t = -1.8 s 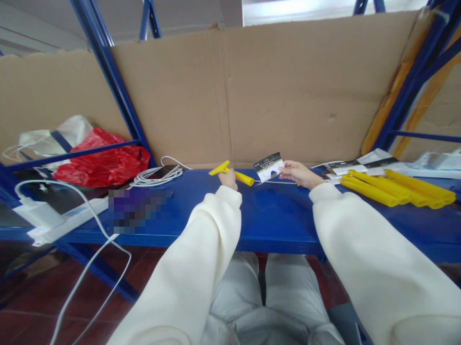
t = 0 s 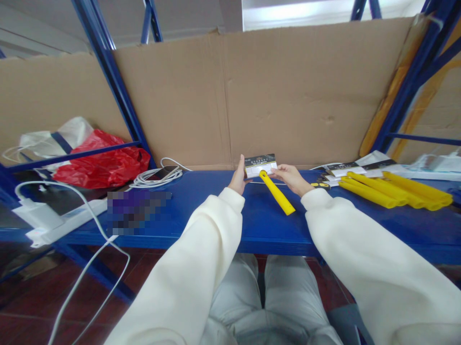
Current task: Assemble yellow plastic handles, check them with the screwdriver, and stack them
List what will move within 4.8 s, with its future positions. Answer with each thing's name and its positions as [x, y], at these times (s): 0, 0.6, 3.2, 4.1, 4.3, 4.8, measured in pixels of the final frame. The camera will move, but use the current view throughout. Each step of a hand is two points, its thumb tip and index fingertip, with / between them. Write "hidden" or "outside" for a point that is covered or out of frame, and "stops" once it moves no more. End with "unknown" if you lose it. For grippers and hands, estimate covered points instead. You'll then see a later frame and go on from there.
yellow plastic T-shaped handle: [274, 190] [277, 192] [379, 178] stops
black and white packaging card: [261, 166] [255, 175] [350, 167] stops
black and yellow screwdriver: [312, 185] [312, 185] [312, 185] [300, 185] stops
left hand: [246, 152]/[254, 162] [255, 172]/[250, 170] [248, 175]/[250, 172] [200, 180]/[190, 173] [199, 181]/[187, 174] [222, 173]/[215, 163]
right hand: [265, 169]/[273, 171] [262, 176]/[272, 176] [356, 169]/[353, 167] [317, 178]/[313, 183] [317, 178]/[313, 182] [309, 186]/[308, 186]

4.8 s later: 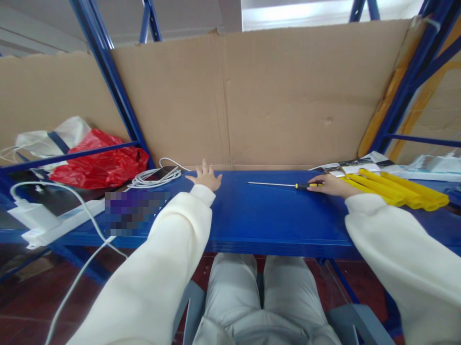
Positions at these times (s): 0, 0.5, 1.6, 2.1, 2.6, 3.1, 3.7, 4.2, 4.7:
yellow plastic T-shaped handle: [380, 180] [380, 180] [380, 180] [380, 180] [376, 180] [323, 161] [277, 170] [269, 175] [266, 182]
black and white packaging card: [352, 168] [352, 168] [352, 168] [352, 168] [347, 169] [299, 159] [264, 171] [262, 174] [256, 174]
black and yellow screwdriver: [297, 186] [299, 187] [329, 188] stops
left hand: [221, 173]/[213, 163] [248, 182]/[249, 171] [249, 182]/[247, 172] [249, 182]/[248, 173] [249, 183]/[248, 173] [263, 183]/[260, 169] [256, 177]/[250, 166] [271, 178]/[266, 167] [259, 171]/[259, 170]
right hand: [307, 186]/[306, 186] [310, 191]/[312, 190] [332, 184]/[342, 191] [374, 179]/[384, 175] [369, 177]/[381, 177] [319, 163]/[324, 161] [281, 174]/[281, 167] [275, 181]/[276, 167] [266, 178]/[264, 174]

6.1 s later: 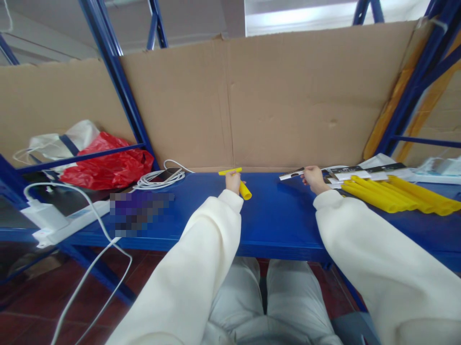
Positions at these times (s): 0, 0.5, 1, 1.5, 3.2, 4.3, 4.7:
black and yellow screwdriver: [335, 192] [335, 192] [335, 192] hidden [327, 186] [329, 178] [313, 175]
left hand: [239, 174]/[237, 168] [246, 174]/[241, 169] [246, 176]/[243, 170] [248, 179]/[246, 170] [250, 179]/[250, 173] [252, 181]/[253, 175] [252, 183]/[253, 178]
right hand: [304, 171]/[300, 168] [298, 176]/[296, 169] [286, 180]/[287, 176] [291, 178]/[293, 176] [329, 191]/[334, 186] [327, 179]/[338, 178] [317, 179]/[314, 179]

